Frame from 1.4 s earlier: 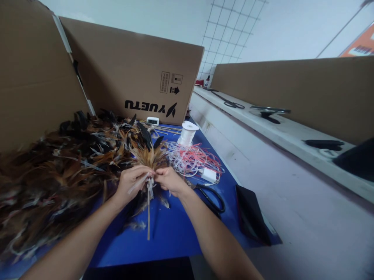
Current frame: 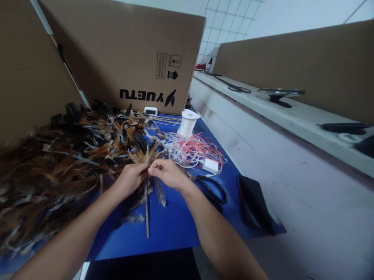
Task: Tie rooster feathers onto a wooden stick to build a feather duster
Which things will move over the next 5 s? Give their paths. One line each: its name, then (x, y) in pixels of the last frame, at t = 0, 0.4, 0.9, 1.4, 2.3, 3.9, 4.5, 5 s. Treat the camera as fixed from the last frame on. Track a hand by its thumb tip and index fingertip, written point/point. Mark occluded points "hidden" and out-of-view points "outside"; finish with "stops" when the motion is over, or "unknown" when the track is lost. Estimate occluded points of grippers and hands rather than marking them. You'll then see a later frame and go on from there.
feather duster (feathers tied on a wooden stick): (147, 157) (147, 156) (147, 156) (144, 153) (143, 144) (162, 180) (159, 191) (156, 193)
left hand: (148, 172)/(148, 177) (146, 172)/(147, 174) (146, 171)/(146, 173) (146, 166)/(145, 168) (142, 161)/(141, 164) (141, 166)/(141, 172) (144, 175)/(146, 179) (147, 171)/(146, 174)
right hand: (150, 170)/(150, 175) (158, 167)/(151, 162) (153, 171)/(149, 175) (150, 168)/(151, 171) (154, 159)/(152, 161) unknown

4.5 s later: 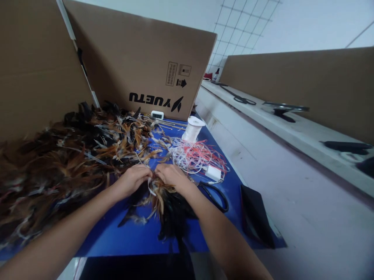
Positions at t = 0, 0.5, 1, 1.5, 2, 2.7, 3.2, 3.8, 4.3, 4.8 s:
feather duster (feathers tied on a wooden stick): (163, 193) (160, 195) (159, 195) (159, 195) (158, 197) stops
right hand: (157, 173)/(156, 174) (158, 173)/(156, 173) (156, 172)/(154, 175) (157, 175)/(151, 171) (153, 180)/(152, 183) (153, 175)/(151, 174) (152, 174)/(152, 175) (152, 176)/(152, 176) (154, 174)/(154, 174) (155, 174)/(153, 174)

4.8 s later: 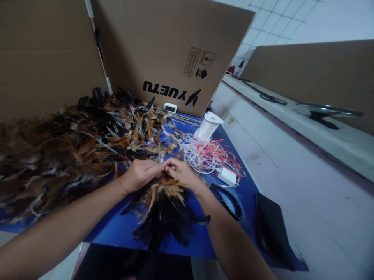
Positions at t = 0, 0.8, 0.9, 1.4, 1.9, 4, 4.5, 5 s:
feather duster (feathers tied on a wooden stick): (165, 193) (165, 193) (165, 193) (165, 192) (166, 192) (167, 188) (166, 184) (168, 187)
left hand: (158, 173)/(166, 170) (156, 171)/(161, 169) (155, 171)/(162, 170) (154, 170)/(161, 171) (159, 174)/(168, 174) (158, 170)/(160, 172) (155, 166)/(156, 169) (157, 166)/(157, 171)
right hand: (165, 169)/(163, 169) (172, 173)/(168, 174) (172, 173)/(169, 174) (172, 174)/(169, 175) (171, 174)/(168, 174) (173, 165)/(169, 164) (176, 164)/(170, 163) (174, 166)/(168, 166)

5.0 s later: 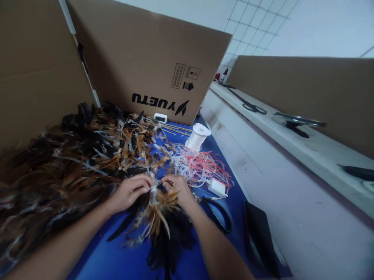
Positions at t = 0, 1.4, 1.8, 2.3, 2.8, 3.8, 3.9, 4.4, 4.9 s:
feather duster (feathers tied on a wooden stick): (160, 208) (157, 206) (153, 206) (154, 208) (153, 208) (152, 212) stops
left hand: (148, 188)/(148, 194) (152, 186)/(151, 188) (151, 187)/(152, 189) (151, 186)/(152, 189) (150, 185)/(150, 189) (150, 185)/(146, 183) (151, 186)/(149, 185) (149, 191)/(151, 186) (149, 186)/(151, 188)
right hand: (166, 183)/(160, 183) (164, 186)/(159, 185) (157, 188)/(152, 189) (157, 186)/(153, 184) (155, 186)/(149, 188) (156, 189)/(153, 193) stops

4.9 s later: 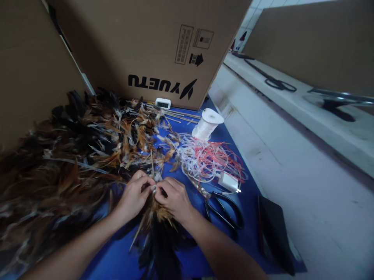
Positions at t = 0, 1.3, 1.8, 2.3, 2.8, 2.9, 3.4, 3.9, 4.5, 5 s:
left hand: (153, 185)/(156, 187) (148, 190)/(152, 188) (148, 191)/(153, 190) (151, 191)/(154, 192) stops

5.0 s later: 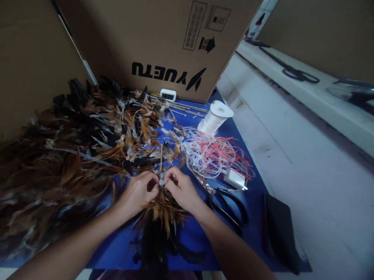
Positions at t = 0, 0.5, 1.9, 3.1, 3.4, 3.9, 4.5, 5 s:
feather duster (feathers tied on a wooden stick): (162, 210) (161, 209) (170, 209) (159, 206) stops
left hand: (154, 185)/(158, 185) (156, 185)/(158, 185) (156, 188)/(160, 189) (156, 179)/(156, 182) (156, 177)/(156, 182) (156, 178)/(156, 181) (157, 178)/(151, 176) (159, 181)/(149, 173)
right hand: (165, 180)/(165, 181) (166, 179)/(164, 181) (167, 177)/(168, 179) (161, 176)/(159, 179) (160, 173)/(157, 169) (161, 178)/(156, 180) (162, 182)/(158, 185) (161, 182)/(159, 184)

